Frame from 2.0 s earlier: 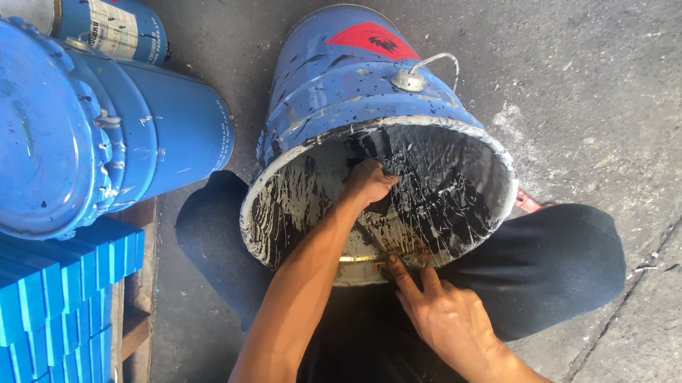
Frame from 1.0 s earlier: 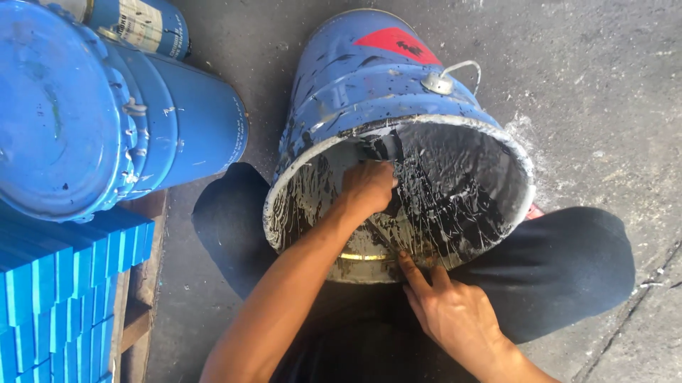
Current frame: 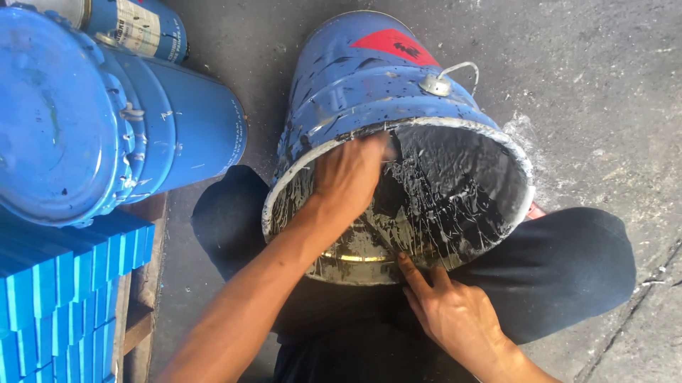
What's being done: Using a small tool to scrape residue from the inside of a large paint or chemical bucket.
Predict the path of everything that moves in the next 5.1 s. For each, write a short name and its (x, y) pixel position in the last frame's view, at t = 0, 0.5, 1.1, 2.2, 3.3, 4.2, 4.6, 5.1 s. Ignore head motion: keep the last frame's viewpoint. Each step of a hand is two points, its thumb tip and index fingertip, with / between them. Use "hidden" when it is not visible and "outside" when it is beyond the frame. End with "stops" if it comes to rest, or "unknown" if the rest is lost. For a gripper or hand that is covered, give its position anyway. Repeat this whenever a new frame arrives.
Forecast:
open blue paint-stained metal bucket with red hazard label: (388, 145) (388, 138) (385, 144) (319, 124) (313, 108) (322, 120) (320, 117) (319, 107)
left hand: (381, 152)/(376, 143) (381, 212)/(388, 210) (389, 203)/(388, 203) (379, 132)/(421, 69) (339, 138)/(385, 74) (357, 141)/(410, 82) (339, 145)/(395, 104) (330, 131)/(387, 102)
right hand: (408, 292)/(402, 251) (407, 293)/(402, 252) (406, 293)/(401, 250) (405, 250)/(413, 242) (414, 210)/(423, 194) (399, 236)/(411, 232) (373, 221)/(392, 209) (395, 155)/(394, 124)

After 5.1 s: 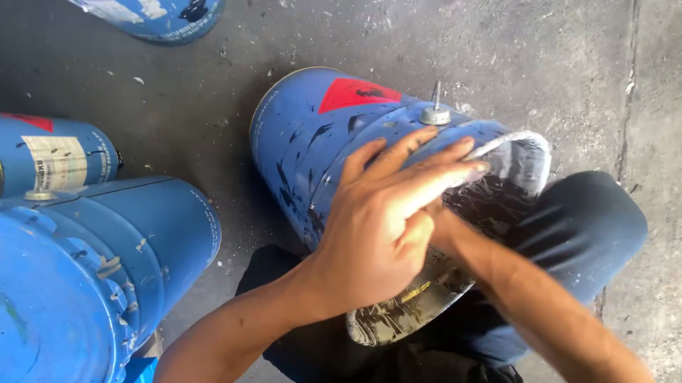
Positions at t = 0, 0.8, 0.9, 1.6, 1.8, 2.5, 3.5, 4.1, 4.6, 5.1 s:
open blue paint-stained metal bucket with red hazard label: (392, 189) (398, 199) (391, 198) (385, 203) (391, 210) (397, 224) (386, 194) (368, 201) (358, 197) (358, 192)
left hand: (410, 206)/(472, 167) (422, 203)/(476, 162) (422, 203)/(474, 162) (425, 211)/(478, 168) (425, 212)/(482, 171) (418, 218)/(472, 179) (402, 209)/(457, 157) (388, 211)/(446, 165) (390, 216)/(453, 178) (391, 220)/(452, 197)
right hand: (388, 184)/(375, 157) (435, 253)/(440, 250) (430, 254)/(435, 249) (399, 250)/(405, 238) (407, 249)/(415, 232) (398, 195)/(381, 177) (481, 255)/(444, 216) (514, 277)/(470, 238) (498, 288)/(455, 253) (461, 280)/(455, 264)

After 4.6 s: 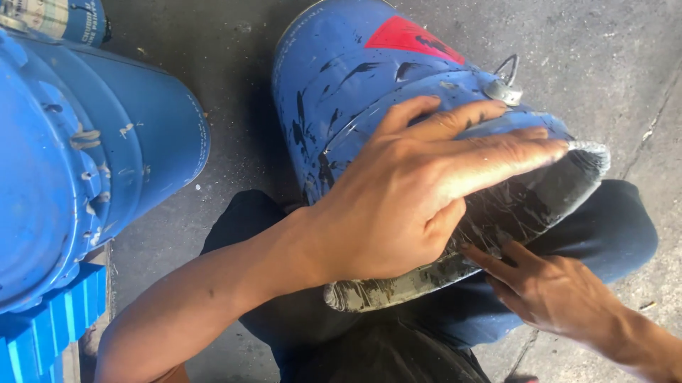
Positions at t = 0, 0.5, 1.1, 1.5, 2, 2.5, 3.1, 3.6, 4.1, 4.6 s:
open blue paint-stained metal bucket with red hazard label: (418, 151) (420, 145) (426, 152) (428, 149) (446, 159) (468, 179) (479, 183) (481, 182) (477, 184) (485, 177)
left hand: (447, 184)/(557, 156) (449, 189)/(545, 180) (450, 184)/(521, 192) (462, 190)/(514, 210) (460, 193)/(514, 209) (469, 203)/(507, 227) (473, 207)/(484, 230) (475, 207)/(481, 227) (472, 207)/(482, 224) (479, 212)/(488, 230)
right hand: (491, 288)/(459, 243) (456, 271)/(453, 254) (467, 270)/(446, 227) (426, 256)/(426, 246) (441, 241)/(447, 232) (427, 234)/(432, 225) (419, 232)/(429, 227) (402, 228)/(408, 220) (405, 213)/(403, 198) (394, 203)/(390, 173)

